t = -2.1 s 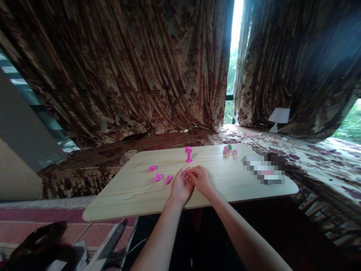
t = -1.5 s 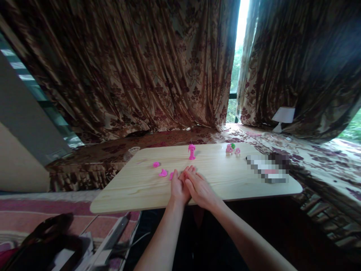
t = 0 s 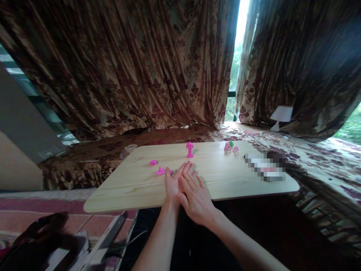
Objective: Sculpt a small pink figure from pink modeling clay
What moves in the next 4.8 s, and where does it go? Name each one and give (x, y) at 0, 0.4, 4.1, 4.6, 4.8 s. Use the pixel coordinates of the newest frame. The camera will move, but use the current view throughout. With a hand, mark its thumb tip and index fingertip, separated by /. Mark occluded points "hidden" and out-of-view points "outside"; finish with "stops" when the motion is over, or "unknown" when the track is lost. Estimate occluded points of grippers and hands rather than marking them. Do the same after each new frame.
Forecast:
left hand: (171, 166)/(187, 161) (171, 166)/(187, 160) (175, 162)/(184, 152) stops
right hand: (180, 190)/(181, 173) (179, 189)/(179, 173) (170, 172)/(172, 155) (177, 164)/(179, 151) unknown

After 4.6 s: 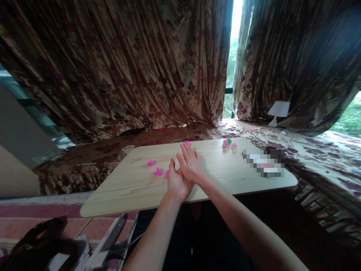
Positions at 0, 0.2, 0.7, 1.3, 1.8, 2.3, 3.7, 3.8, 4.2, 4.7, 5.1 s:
long thin pink clay strip: hidden hidden hidden (188, 174) (183, 171) (192, 167) (187, 179) stops
short pink clay strand: hidden hidden hidden hidden hidden hidden (194, 151) (194, 144) (188, 131) stops
left hand: (172, 160)/(181, 150) (172, 161)/(181, 150) (174, 162)/(187, 154) (175, 165)/(191, 160) (170, 161)/(186, 157) (191, 167)/(192, 165) (189, 151)/(191, 152) (186, 139)/(190, 141) (186, 129)/(190, 136) (184, 131)/(185, 133) (185, 130)/(186, 134)

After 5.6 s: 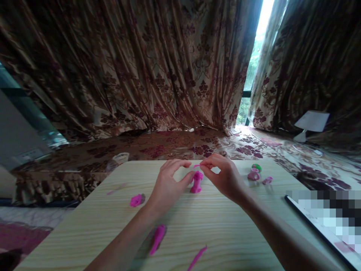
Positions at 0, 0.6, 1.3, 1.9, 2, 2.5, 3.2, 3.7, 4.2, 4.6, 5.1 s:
short pink clay strand: (197, 166) (195, 170) (194, 174) stops
left hand: (193, 172)/(191, 166) (193, 173)/(193, 172) (191, 176)/(192, 176) (192, 178)/(193, 177) (192, 177)/(193, 177) (193, 177)/(194, 178) (190, 180)/(193, 176) (191, 180)/(194, 179) (188, 182)/(192, 179) (189, 182)/(193, 178) (186, 187)/(188, 186)
right hand: (205, 167)/(202, 168) (202, 171)/(200, 172) (202, 173)/(199, 175) (202, 174)/(199, 175) (202, 174)/(199, 175) (202, 174)/(199, 175) (208, 174)/(202, 175) (207, 176)/(204, 181) (208, 177)/(202, 180) (208, 177)/(201, 180) (214, 175)/(205, 175)

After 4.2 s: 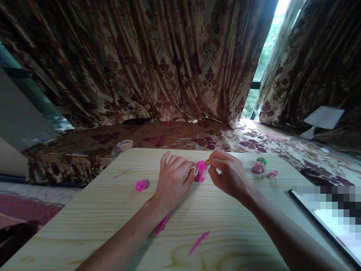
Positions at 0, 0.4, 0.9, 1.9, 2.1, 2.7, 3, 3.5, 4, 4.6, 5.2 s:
long thin pink clay strip: (199, 242) (199, 242) (199, 242) (209, 237) (207, 233) (217, 178) (217, 183) (226, 173) (214, 192) (222, 176) hidden
elongated pink clay lump: (162, 224) (162, 224) (162, 224) (162, 224) (162, 224) (162, 224) (162, 224) (162, 224) (166, 218) (218, 178) (217, 187)
left hand: (193, 170)/(197, 167) (193, 171)/(197, 166) (191, 175)/(193, 174) (198, 241)/(201, 243) (198, 236)/(200, 242) (217, 181)/(217, 185) (215, 186)/(216, 190) (180, 197)/(178, 198) (164, 227)/(165, 225) (222, 177)/(225, 183) (218, 182)/(221, 188)
right hand: (213, 167)/(206, 169) (213, 167)/(206, 169) (221, 165)/(211, 164) (223, 208)/(214, 206) (221, 224)/(212, 217) (220, 181)/(215, 176) (220, 187)/(214, 187) (225, 177)/(223, 178) (216, 192)/(208, 190) (225, 179)/(220, 178) (224, 187)/(218, 185)

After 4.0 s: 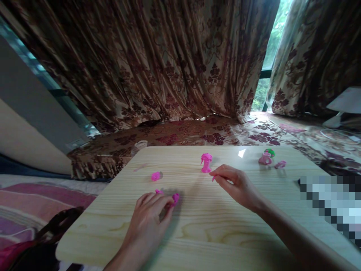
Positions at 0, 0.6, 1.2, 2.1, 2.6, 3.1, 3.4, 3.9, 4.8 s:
long thin pink clay strip: (214, 178) (222, 163) hidden hidden hidden hidden hidden hidden hidden
elongated pink clay lump: (175, 199) (216, 166) (215, 173) hidden hidden hidden hidden hidden hidden
left hand: (174, 206)/(175, 205) (220, 164)/(224, 170) (216, 168)/(220, 174) (192, 175)/(232, 170) (167, 177)/(208, 170) (181, 191)/(211, 195) (174, 198)/(203, 200) (173, 205)/(209, 195) (209, 232)/(209, 211)
right hand: (217, 178)/(209, 177) (223, 166)/(219, 165) (222, 172)/(216, 171) (206, 213)/(211, 160) (170, 230)/(189, 165) (203, 193)/(193, 168) (208, 218)/(200, 206) (203, 223)/(199, 217) (213, 223)/(206, 219)

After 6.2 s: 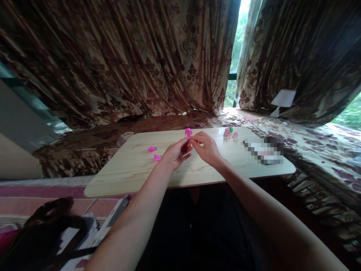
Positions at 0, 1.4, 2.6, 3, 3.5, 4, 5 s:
tiny rolled pink clay strand: hidden hidden (191, 128) (192, 119) (190, 123) (191, 124) (190, 126)
left hand: (189, 138)/(189, 143) (182, 127)/(197, 124) (193, 128)/(191, 124) (190, 115)/(191, 118) (190, 124)/(191, 122) (190, 125)/(190, 125) (188, 125)/(188, 126)
right hand: (192, 140)/(188, 140) (187, 132)/(188, 119) (195, 130)/(191, 131) (196, 121)/(194, 120) (194, 124)/(192, 124) (194, 124)/(192, 125) (193, 127)/(192, 128)

